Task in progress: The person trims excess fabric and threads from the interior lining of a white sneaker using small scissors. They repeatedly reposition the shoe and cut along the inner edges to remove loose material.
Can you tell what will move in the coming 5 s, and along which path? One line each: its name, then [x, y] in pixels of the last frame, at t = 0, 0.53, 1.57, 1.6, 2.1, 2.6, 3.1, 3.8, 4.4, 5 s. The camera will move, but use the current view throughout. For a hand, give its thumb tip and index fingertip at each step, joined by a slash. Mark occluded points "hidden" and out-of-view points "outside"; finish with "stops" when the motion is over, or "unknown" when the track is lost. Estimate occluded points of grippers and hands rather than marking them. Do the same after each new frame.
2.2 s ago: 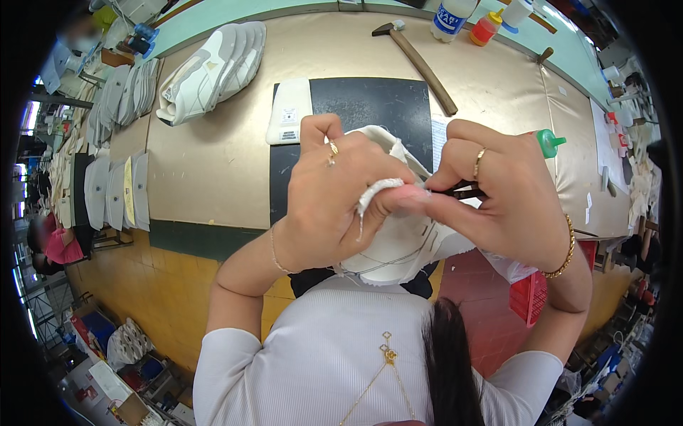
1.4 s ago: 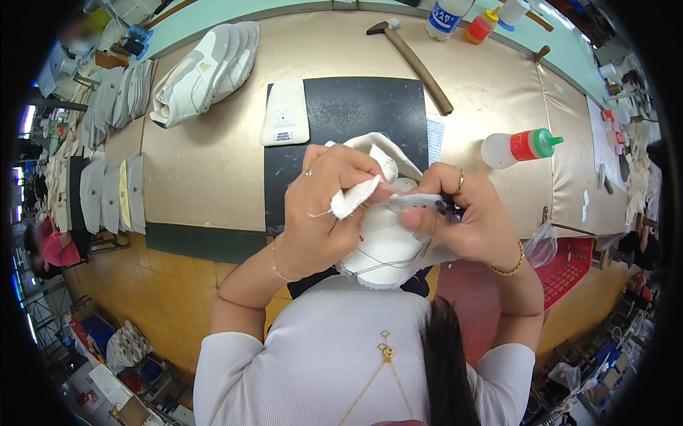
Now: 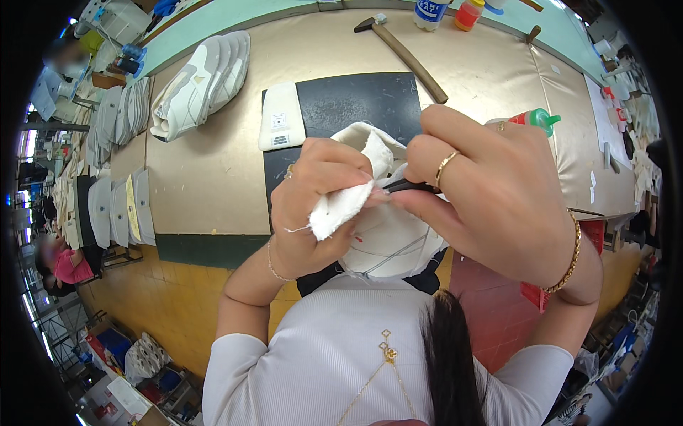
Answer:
white and grey sneaker upper: [386, 224] [385, 226] [390, 231] [390, 231] [388, 223] [388, 225] [386, 226] [361, 227] [378, 198] [385, 134]
small dark thread scissors: [411, 186] [423, 189] [431, 191] [431, 191] [432, 187] [430, 187] [418, 193] [429, 204] [442, 200] hidden
left hand: [363, 206]/[369, 179] [370, 205]/[372, 180] [380, 201]/[383, 184] [380, 203]/[384, 186] [376, 195]/[378, 178] [385, 190]/[374, 178] [368, 194]/[377, 177] [300, 170]/[293, 174] [367, 252]/[340, 217] [357, 203]/[331, 227]
right hand: [417, 203]/[437, 181] [417, 208]/[441, 178] [417, 205]/[440, 179] [418, 205]/[440, 180] [409, 198]/[433, 179] [419, 201]/[434, 175] [404, 201]/[429, 186] [374, 229]/[405, 207] [397, 204]/[405, 176] [394, 228]/[382, 219]

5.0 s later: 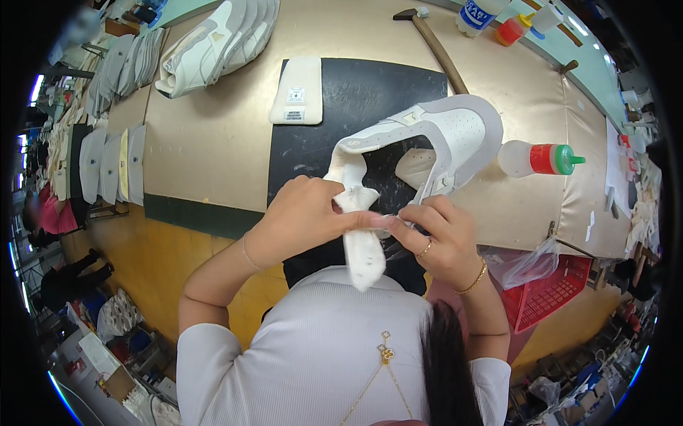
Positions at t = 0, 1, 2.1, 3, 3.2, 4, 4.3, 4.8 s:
white and grey sneaker upper: [411, 133] [378, 171] [384, 144] [350, 177] [344, 177] [379, 168] [372, 162] [355, 167]
small dark thread scissors: hidden [435, 183] [439, 189] [451, 209] [451, 213] [477, 169] [485, 214] [416, 190]
left hand: [367, 199]/[334, 218] [344, 195]/[335, 175] [353, 261]/[375, 217] [321, 209]/[390, 148] [330, 213]/[380, 144] [371, 189]/[395, 167] [351, 192]/[377, 155] [354, 221]/[377, 172]
right hand: [401, 232]/[392, 222] [419, 177]/[430, 155] [419, 177]/[439, 161] [400, 214]/[417, 178] [399, 222]/[409, 188] [438, 165]/[445, 141] [448, 210]/[483, 173] [424, 207]/[427, 168]

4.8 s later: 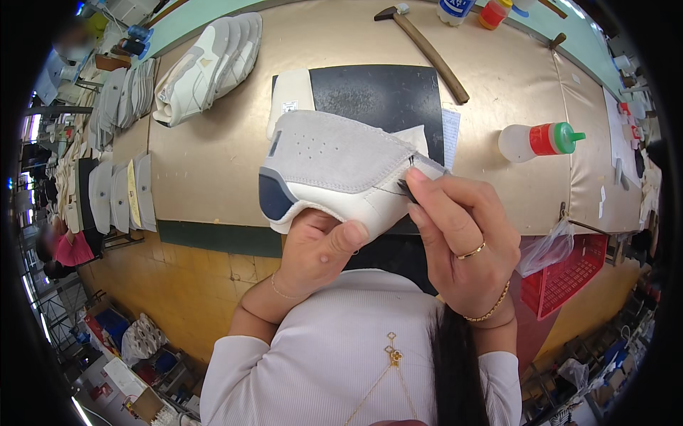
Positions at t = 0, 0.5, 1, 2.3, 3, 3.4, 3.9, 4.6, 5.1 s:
white and grey sneaker upper: [347, 176] [353, 174] [359, 172] [412, 174] [421, 164] [372, 204] [359, 183] [405, 188] [415, 201]
small dark thread scissors: [408, 192] [417, 197] [503, 214] [486, 163] [493, 162] [396, 151] hidden hidden [429, 123]
left hand: [349, 229]/[371, 178] [350, 231]/[366, 172] [328, 209]/[359, 165] [347, 167]/[364, 138] [329, 160]/[267, 104] [371, 176]/[336, 119] [354, 116]/[354, 105] [379, 164]/[380, 130] [398, 226]/[406, 160]
right hand: [420, 207]/[414, 169] [423, 211]/[419, 184] [426, 212]/[449, 165] [466, 162]/[455, 164] [473, 148]/[459, 155] [376, 145]/[361, 148] [374, 144]/[374, 132] [397, 116]/[399, 106] [402, 117]/[404, 94]

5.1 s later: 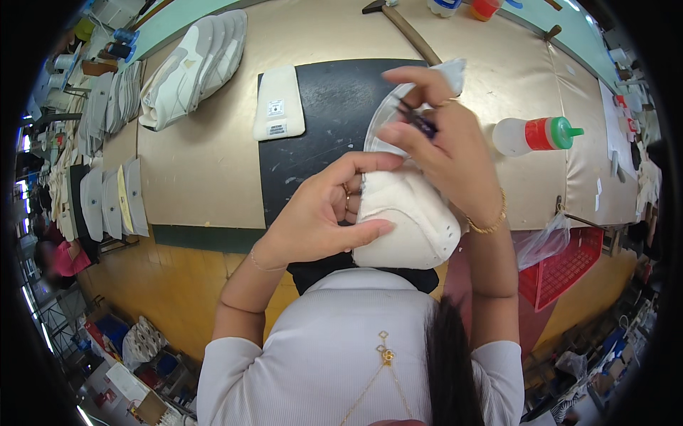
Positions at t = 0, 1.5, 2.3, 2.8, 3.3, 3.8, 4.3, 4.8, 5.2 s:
white and grey sneaker upper: [406, 202] [406, 146] [411, 151] [407, 158] [411, 155] [416, 150] [414, 147] [416, 151] [404, 221]
small dark thread scissors: [418, 120] [394, 205] [455, 221] [424, 209] [434, 211] [425, 201] [423, 199] [450, 199] [387, 191]
left hand: [388, 229]/[395, 159] [386, 221]/[361, 123] [405, 225]/[386, 132] [396, 231]/[399, 159] [397, 206]/[377, 132] [398, 212]/[381, 131] [390, 213]/[374, 131] [398, 216]/[383, 132] [386, 201]/[372, 185]
right hand: [389, 115]/[391, 90] [399, 217]/[399, 192] [410, 218]/[408, 182] [407, 195]/[407, 196] [417, 219]/[427, 193] [413, 204]/[422, 186] [406, 200]/[415, 185] [407, 199]/[411, 168] [378, 188]/[382, 179]

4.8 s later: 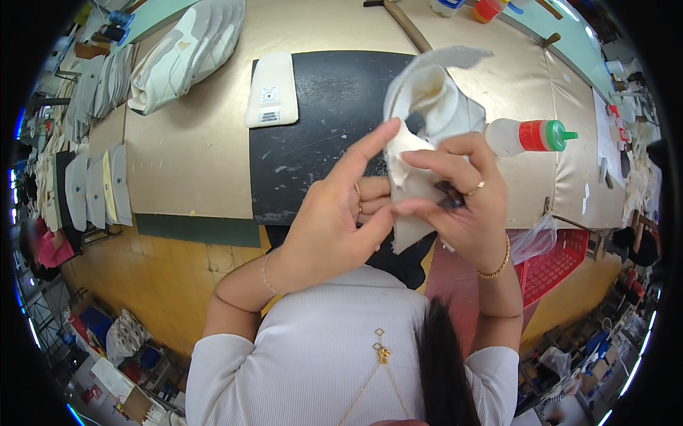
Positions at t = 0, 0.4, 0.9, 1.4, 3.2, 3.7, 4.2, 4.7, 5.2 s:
white and grey sneaker upper: [418, 144] [397, 215] [383, 206] [387, 214] [365, 109] [355, 108] [353, 116] stops
small dark thread scissors: [450, 193] [381, 184] [382, 189] [383, 195] hidden [367, 142] [352, 155] [351, 154] [357, 149]
left hand: [396, 208]/[385, 122] [380, 194]/[366, 177] [361, 186]/[363, 183] [362, 192]/[360, 189] [342, 163]/[320, 137] [327, 147]/[316, 144] [327, 144]/[319, 141] [332, 145]/[322, 145] [327, 129]/[325, 133]
right hand: [406, 191]/[414, 160] [372, 180]/[377, 171] [362, 172]/[368, 163] [361, 183]/[366, 172] [369, 125]/[366, 132] [352, 146]/[370, 133] [345, 159]/[357, 151] [344, 159]/[357, 154] [343, 154]/[354, 145]

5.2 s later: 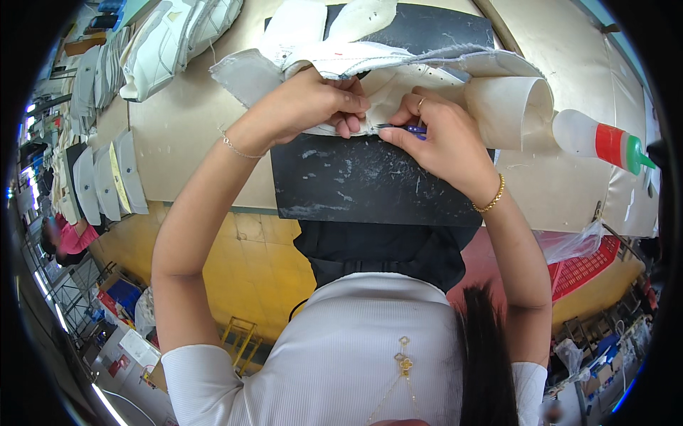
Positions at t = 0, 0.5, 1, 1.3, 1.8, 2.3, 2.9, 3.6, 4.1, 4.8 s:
white and grey sneaker upper: [395, 85] [397, 79] [391, 77] [389, 76] [385, 78] [391, 71] [388, 76] [401, 82] [399, 77] [400, 67]
small dark thread scissors: [406, 129] [384, 134] [394, 129] [394, 128] [400, 126] [393, 131] [427, 100] [392, 145] [376, 154] [392, 115]
left hand: [367, 103]/[364, 107] [365, 99]/[363, 104] [363, 89]/[358, 95] [368, 91]/[361, 98] [371, 88]/[363, 98] [374, 87]/[366, 97] [388, 99]/[363, 102] [359, 116]/[355, 111] [356, 88]/[347, 90] [370, 93]/[361, 92]
right hand: [387, 135]/[402, 123] [381, 139]/[397, 134] [377, 134]/[390, 127] [376, 137]/[392, 123] [380, 137]/[401, 120] [374, 137]/[388, 120] [397, 105]/[410, 95] [383, 151]/[388, 126] [385, 137]/[383, 134] [389, 124]/[404, 116]

